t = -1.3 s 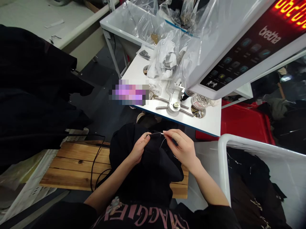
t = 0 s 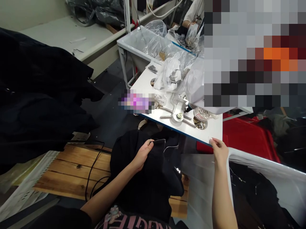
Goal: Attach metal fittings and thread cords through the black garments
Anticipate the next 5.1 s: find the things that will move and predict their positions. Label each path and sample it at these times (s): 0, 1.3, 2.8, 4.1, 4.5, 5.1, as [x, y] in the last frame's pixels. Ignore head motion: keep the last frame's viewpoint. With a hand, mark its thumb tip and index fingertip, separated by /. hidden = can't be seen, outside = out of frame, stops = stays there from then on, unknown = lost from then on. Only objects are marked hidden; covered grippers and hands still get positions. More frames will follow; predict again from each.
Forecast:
black garment: [147, 170] [158, 156] [149, 164] stops
left hand: [154, 142]/[155, 142] [166, 127]/[167, 126] [154, 139]/[155, 135] [155, 135]/[155, 134] [157, 136]/[157, 135] [158, 135]/[159, 134]
right hand: [211, 139]/[212, 138] [192, 145]/[189, 145] [165, 145]/[164, 146] [165, 142]/[165, 143] stops

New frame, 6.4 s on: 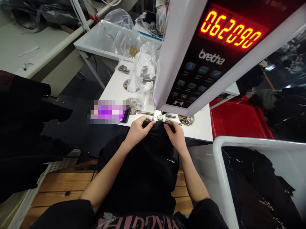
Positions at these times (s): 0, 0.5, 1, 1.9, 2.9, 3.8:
black garment: [146, 159] [148, 155] [147, 154] [145, 156] [145, 161] [148, 176]
left hand: [155, 122]/[153, 122] [155, 114]/[153, 116] [155, 115]/[154, 114] [161, 119]/[160, 113] [161, 120]/[161, 115] [150, 133]/[154, 128]
right hand: [166, 124]/[165, 125] [166, 116]/[164, 117] [165, 115]/[163, 119] [165, 118]/[162, 115] [165, 119]/[163, 114] [173, 140]/[171, 139]

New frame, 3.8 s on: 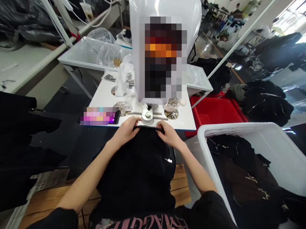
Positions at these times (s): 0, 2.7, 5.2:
black garment: [141, 162] [155, 180] hidden
left hand: [139, 127]/[142, 123] [146, 163]/[142, 150] unknown
right hand: [159, 130]/[158, 129] [188, 170]/[187, 167] unknown

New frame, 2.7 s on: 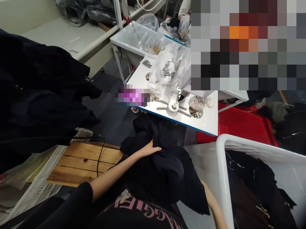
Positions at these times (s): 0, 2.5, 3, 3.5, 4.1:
black garment: [165, 167] hidden [152, 163] [160, 166] [159, 151]

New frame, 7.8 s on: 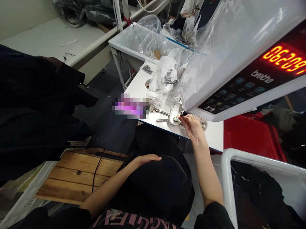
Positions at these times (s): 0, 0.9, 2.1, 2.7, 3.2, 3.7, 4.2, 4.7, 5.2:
black garment: [160, 179] [160, 181] [159, 180] [158, 180] [160, 182] [159, 181] [157, 177] [158, 188] [158, 188]
small metal snap fitting: [180, 116] [179, 117] [181, 117] [180, 116] [188, 120] [197, 124] [207, 128] [167, 155] [168, 155]
left hand: [161, 159]/[163, 163] [161, 159]/[162, 164] [161, 159]/[163, 163] [161, 159]/[162, 163] [161, 158]/[163, 163] [161, 158]/[162, 162] [154, 155]/[154, 155] [168, 161]/[171, 151] [168, 160]/[172, 154]
right hand: [183, 115]/[185, 117] [183, 116]/[186, 117] [183, 117]/[185, 116] [183, 117]/[183, 117] [201, 111]/[202, 109] [203, 110]/[206, 110] [208, 131]/[208, 128] [170, 155]/[171, 152] [169, 157]/[172, 155]

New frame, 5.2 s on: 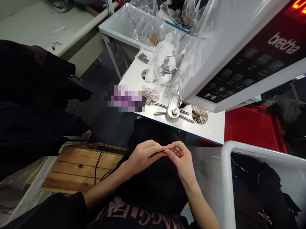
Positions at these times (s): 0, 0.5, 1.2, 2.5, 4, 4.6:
small metal snap fitting: [165, 149] [164, 150] [168, 148] [170, 144] [177, 112] [177, 112]
left hand: [165, 154]/[169, 148] [163, 154]/[166, 147] [167, 152]/[170, 146] [170, 149]/[173, 139] [163, 142]/[164, 144] [163, 142]/[164, 144]
right hand: [166, 151]/[170, 149] [167, 150]/[169, 148] [172, 151]/[172, 147] [175, 144]/[171, 143] [177, 111]/[177, 114] [178, 111]/[177, 112]

